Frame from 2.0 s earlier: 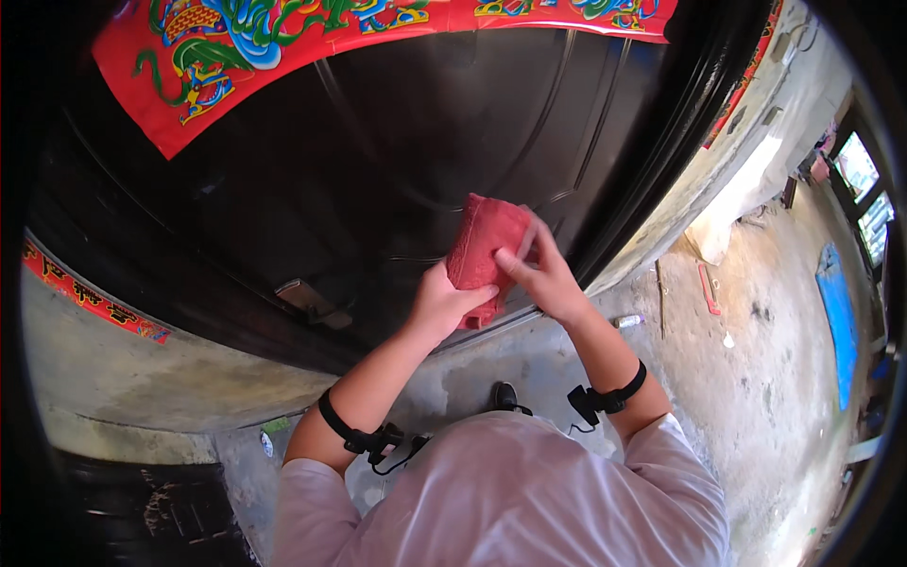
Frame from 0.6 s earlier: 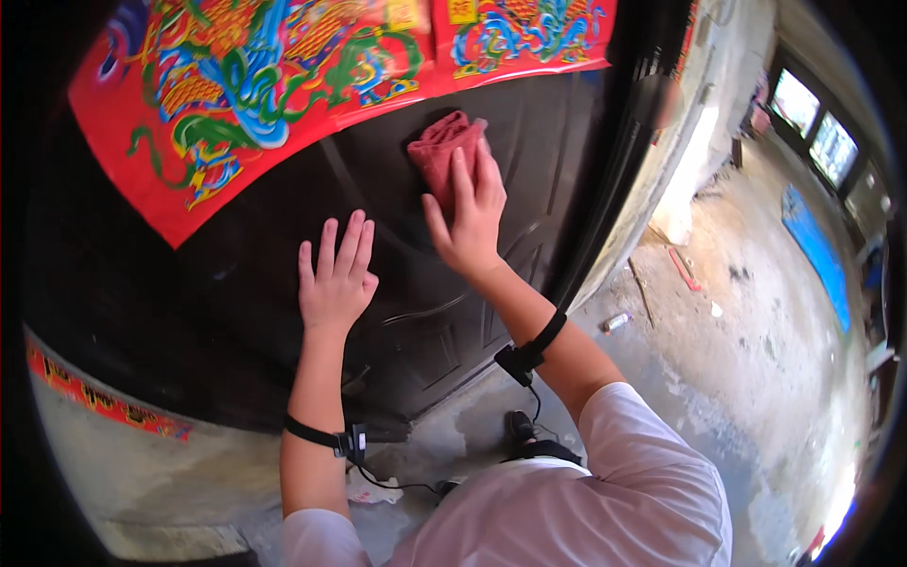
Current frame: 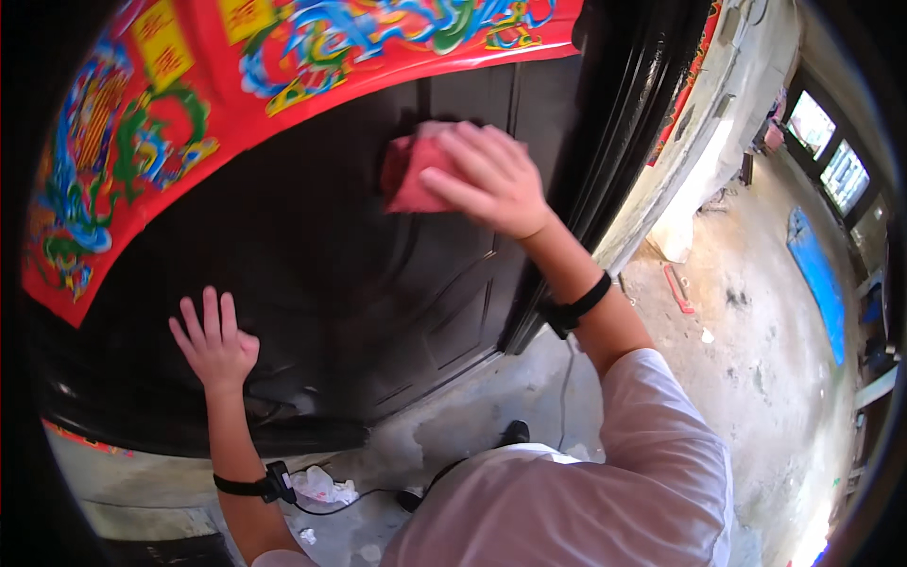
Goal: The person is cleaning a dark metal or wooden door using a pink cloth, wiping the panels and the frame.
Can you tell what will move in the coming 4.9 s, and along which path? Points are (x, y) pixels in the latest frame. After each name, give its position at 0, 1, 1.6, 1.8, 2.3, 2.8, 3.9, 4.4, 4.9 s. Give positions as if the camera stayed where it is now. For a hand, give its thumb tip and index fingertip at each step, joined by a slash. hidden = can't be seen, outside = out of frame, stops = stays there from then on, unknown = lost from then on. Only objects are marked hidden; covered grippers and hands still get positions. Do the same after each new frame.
pink cloth: (419, 170) (354, 208) (563, 116) (555, 122) (333, 278) (531, 93) (466, 274) (490, 260) (294, 382)
left hand: (230, 327)/(225, 289) (260, 308)/(262, 266) (223, 335)/(214, 299) (224, 335)/(215, 298) (238, 320)/(235, 279) (228, 326)/(220, 285) (229, 317)/(221, 276) (232, 317)/(226, 273) (239, 313)/(238, 266)
right hand: (458, 176)/(428, 165) (366, 244)/(360, 205) (547, 140)/(570, 108) (537, 145)/(573, 114) (344, 296)/(319, 278) (532, 112)/(550, 85) (461, 294)/(468, 269) (493, 281)/(482, 258) (316, 400)/(296, 379)

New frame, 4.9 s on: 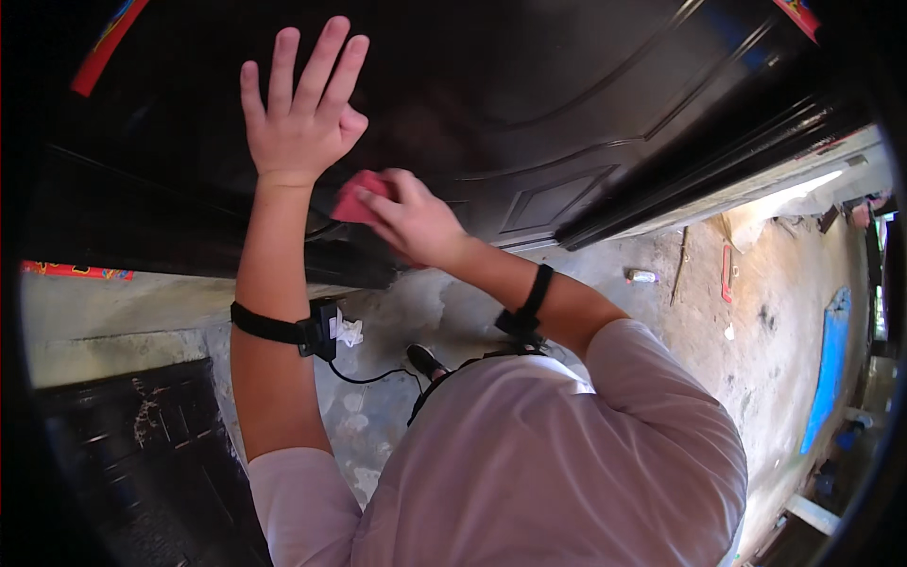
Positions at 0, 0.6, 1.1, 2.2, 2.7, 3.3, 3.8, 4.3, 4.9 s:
pink cloth: (360, 198) (576, 183) (551, 201) (478, 144) (757, 85) (524, 8) hidden hidden hidden
left hand: (331, 97)/(361, 35) (325, 99)/(354, 35) (335, 93)/(368, 30) (367, 92)/(398, 32) unknown
right hand: (379, 225)/(364, 195) (580, 190)/(585, 169) (551, 181)/(574, 174) (489, 161)/(485, 138) (744, 86)/(770, 80) (546, 39)/outside unknown

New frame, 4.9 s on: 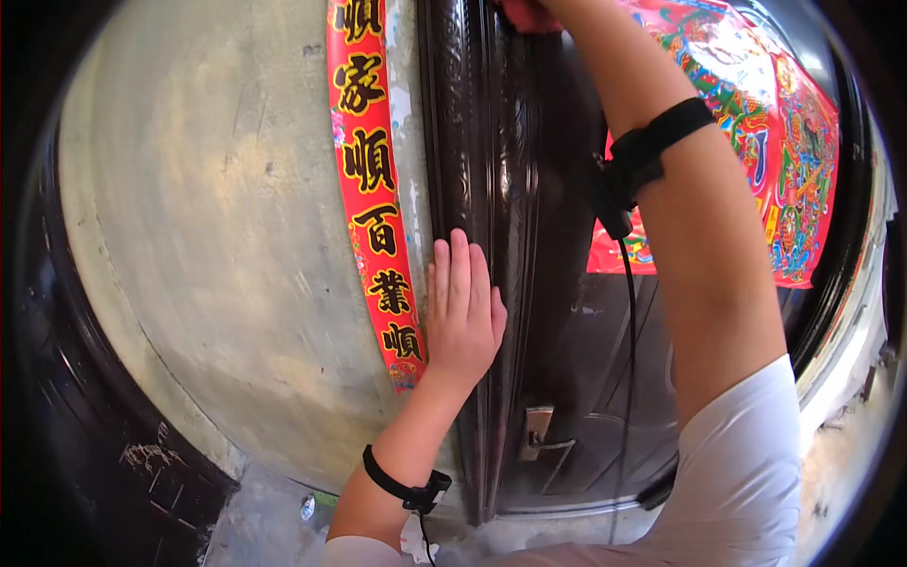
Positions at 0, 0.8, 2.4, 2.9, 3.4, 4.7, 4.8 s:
pink cloth: (527, 16) (504, 99) (522, 88) (513, 284) (511, 273) (485, 228) (481, 232)
left hand: (485, 291)/(469, 243) (477, 289)/(463, 241) (495, 310)/(466, 252) (480, 324)/(452, 246) (479, 319)/(456, 244) (475, 326)/(444, 247) (473, 326)/(441, 247)
right hand: outside outside (498, 44)/(502, 27) (502, 306)/(533, 258) (504, 291)/(528, 245) (481, 239)/(504, 189) (479, 257)/(500, 207)

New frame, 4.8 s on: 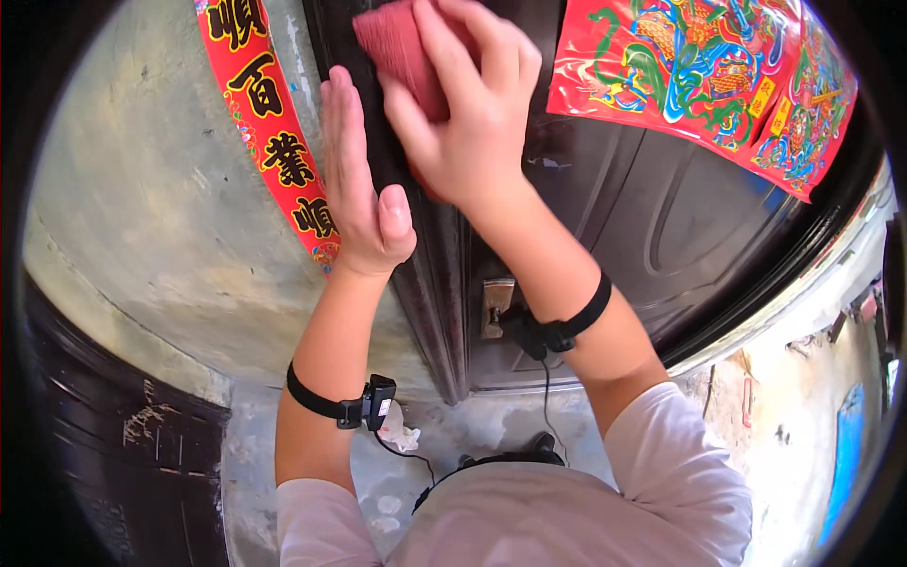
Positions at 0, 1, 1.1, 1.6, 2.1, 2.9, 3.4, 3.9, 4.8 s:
left hand: (398, 184)/(350, 84) (444, 177)/(393, 99) (443, 176)/(394, 103) (444, 178)/(407, 109) (435, 179)/(405, 112) (433, 181)/(416, 112) (419, 183)/(400, 115) (436, 182)/(419, 115) (458, 188)/(448, 113)

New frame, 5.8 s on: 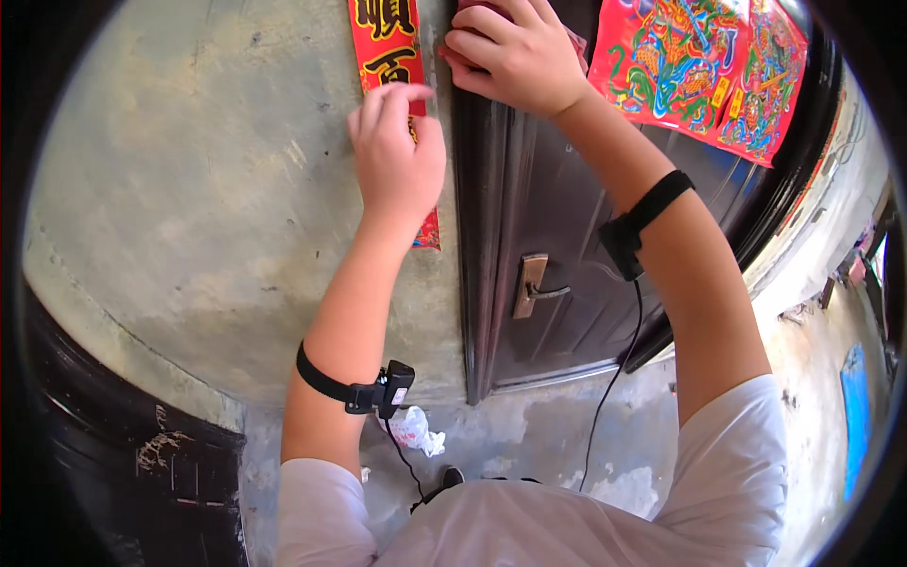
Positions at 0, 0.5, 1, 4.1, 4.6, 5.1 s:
pink cloth: (489, 28) (530, 196) (515, 265) (513, 269) (462, 253) (495, 230)
left hand: (419, 114)/(429, 90) (476, 39)/outside (499, 44)/(512, 3) unknown
right hand: (463, 56)/(455, 31) (463, 230)/(460, 213) (471, 297)/(466, 291) (504, 286)/(523, 254) (464, 288)/(480, 239) (489, 253)/(505, 213)

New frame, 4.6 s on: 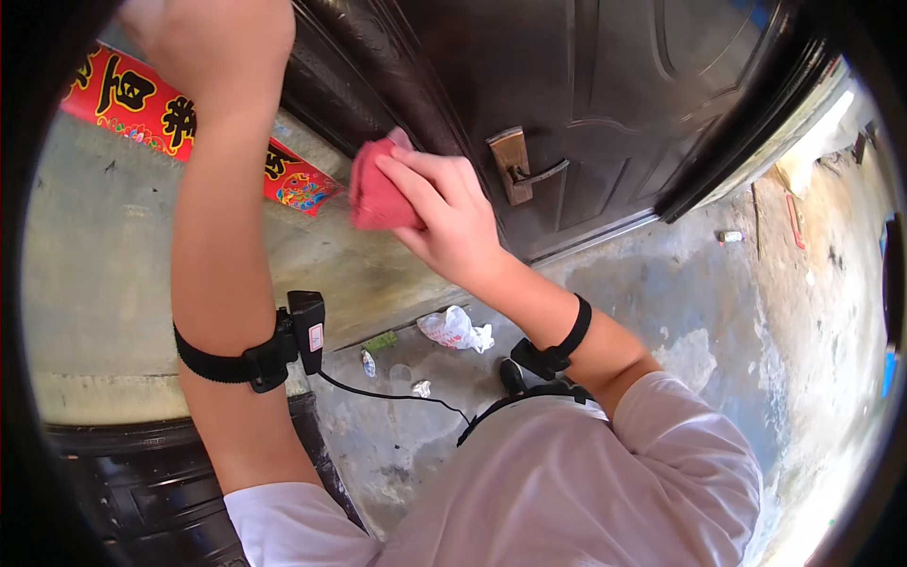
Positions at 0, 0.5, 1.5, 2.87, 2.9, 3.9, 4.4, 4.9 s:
pink cloth: (380, 187) (412, 139) (457, 168) (470, 80) (470, 64) (472, 189) (460, 190) (471, 211)
right hand: (406, 224)/(389, 165) (419, 169)/(413, 111) (456, 176)/(457, 138) (457, 90)/(457, 44) (453, 78)/(453, 29) (466, 203)/(477, 166) (463, 214)/(470, 167) (467, 231)/(474, 191)

